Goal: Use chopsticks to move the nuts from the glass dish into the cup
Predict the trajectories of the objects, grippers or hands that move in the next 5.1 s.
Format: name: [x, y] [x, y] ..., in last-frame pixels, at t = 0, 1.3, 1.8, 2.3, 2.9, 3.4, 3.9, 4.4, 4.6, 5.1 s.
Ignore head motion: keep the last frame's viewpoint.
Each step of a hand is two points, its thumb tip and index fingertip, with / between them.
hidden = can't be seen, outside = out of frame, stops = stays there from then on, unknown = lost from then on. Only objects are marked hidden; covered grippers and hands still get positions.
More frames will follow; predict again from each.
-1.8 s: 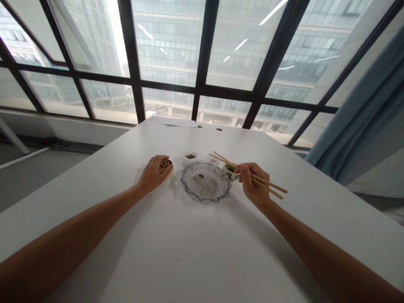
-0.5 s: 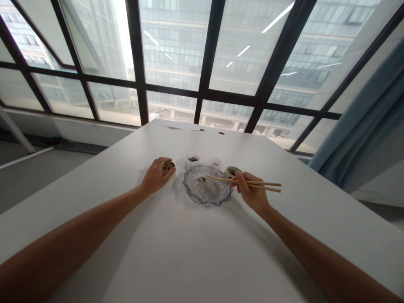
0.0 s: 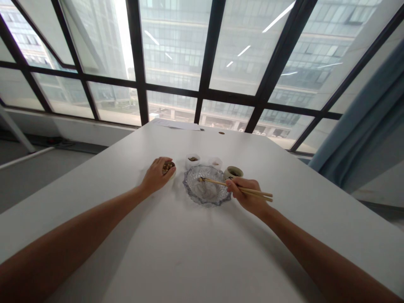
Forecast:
pair of wooden chopsticks: [237, 188] [243, 174] [289, 165] [294, 164] [280, 169] [294, 162] [238, 180] [237, 186] stops
small dark nut: [203, 179] [201, 171] [235, 162] [249, 171] hidden hidden hidden hidden hidden hidden
left hand: [173, 167]/[172, 162] [175, 169]/[171, 159] [199, 170]/[195, 155] [238, 186]/[230, 169] [239, 188]/[236, 168] [228, 173]/[226, 160] [181, 164]/[182, 161] [180, 167]/[180, 161] stops
right hand: [227, 180]/[229, 192] [246, 162]/[241, 173] [272, 156]/[268, 168] [273, 157]/[274, 172] [263, 161]/[270, 175] [283, 147]/[272, 162] [230, 173]/[230, 184] unknown

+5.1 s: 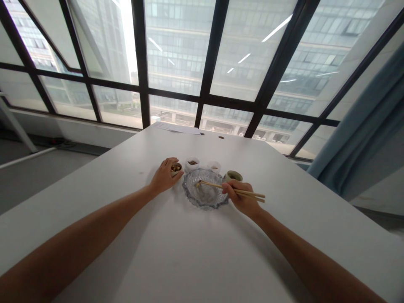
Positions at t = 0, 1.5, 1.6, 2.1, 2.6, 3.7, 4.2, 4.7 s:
pair of wooden chopsticks: [232, 190] [237, 185] [240, 185] [232, 187] [232, 187] [230, 186] [233, 187] [234, 185]
left hand: [181, 171]/[179, 162] [181, 171]/[173, 160] [181, 170]/[174, 160] [181, 170]/[180, 165] [182, 171]/[184, 168] stops
right hand: [222, 183]/[224, 194] [229, 178]/[230, 190] [231, 177]/[231, 189] [225, 181]/[224, 191] [224, 181]/[223, 190] [222, 180]/[222, 189] [226, 179]/[225, 190] [228, 177]/[226, 186]

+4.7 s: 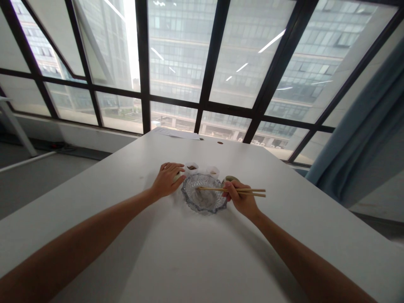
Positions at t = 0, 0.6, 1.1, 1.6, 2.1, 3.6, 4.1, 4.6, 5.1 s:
pair of wooden chopsticks: [232, 190] [257, 176] [254, 178] [240, 186] [238, 190] [237, 192] [239, 192] [234, 193] [236, 192]
small tan nut: [198, 189] [222, 165] hidden hidden hidden hidden hidden hidden hidden
left hand: [184, 176]/[185, 173] [216, 176]/[214, 160] [215, 175]/[219, 155] [212, 172]/[210, 161] [187, 178]/[188, 176] [185, 183]/[189, 184] stops
right hand: [226, 182]/[224, 191] [264, 163]/[254, 174] [253, 169]/[245, 175] [234, 177]/[233, 189] [229, 182]/[231, 196] [225, 184]/[233, 198] stops

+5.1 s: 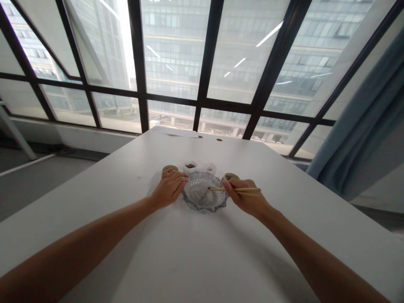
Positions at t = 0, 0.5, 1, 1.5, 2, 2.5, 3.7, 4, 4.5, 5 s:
pair of wooden chopsticks: [235, 189] [229, 202] [230, 199] [235, 197] [233, 193] [234, 191] [235, 188] [234, 190] [236, 187] [239, 189]
right hand: [223, 181]/[232, 195] [216, 193]/[227, 203] [216, 195]/[225, 201] [222, 190]/[226, 197] [221, 188]/[228, 197] [222, 183]/[229, 196] [225, 179]/[231, 194] stops

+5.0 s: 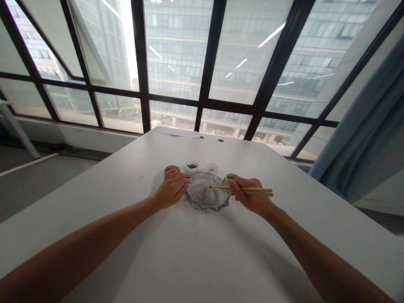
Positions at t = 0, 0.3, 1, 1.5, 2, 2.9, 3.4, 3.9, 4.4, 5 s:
pair of wooden chopsticks: [241, 189] [248, 185] [245, 182] [232, 193] [233, 194] [231, 194] [232, 194] [259, 175] [264, 175] [272, 170]
small dark nut: [210, 187] [212, 182] [198, 190] [198, 190] [200, 189] [199, 188] [199, 187] [217, 172] hidden hidden
right hand: [227, 180]/[234, 195] [234, 176]/[238, 190] [235, 173]/[236, 187] [222, 185]/[223, 198] [224, 185]/[225, 199] [221, 187]/[224, 200] [222, 185]/[223, 197] [252, 163]/[248, 175] [251, 166]/[256, 181] [256, 159]/[257, 176]

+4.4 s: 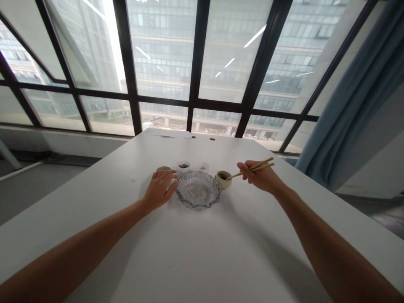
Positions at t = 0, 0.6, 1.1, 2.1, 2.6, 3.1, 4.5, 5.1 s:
pair of wooden chopsticks: [250, 170] [257, 165] [248, 169] [220, 189] [227, 189] [229, 194] [274, 163] [265, 163]
left hand: [177, 182]/[179, 179] [176, 183]/[178, 180] [176, 182]/[178, 179] [174, 180]/[176, 179] [174, 181]/[177, 180] [174, 181]/[177, 180] [226, 187]/[225, 165] [225, 182]/[219, 170]
right hand: [237, 162]/[244, 176] [241, 156]/[245, 171] [238, 158]/[235, 172] [212, 179]/[214, 194] [213, 182]/[222, 198] [212, 188]/[225, 200] [263, 152]/[259, 166] [255, 154]/[254, 167]

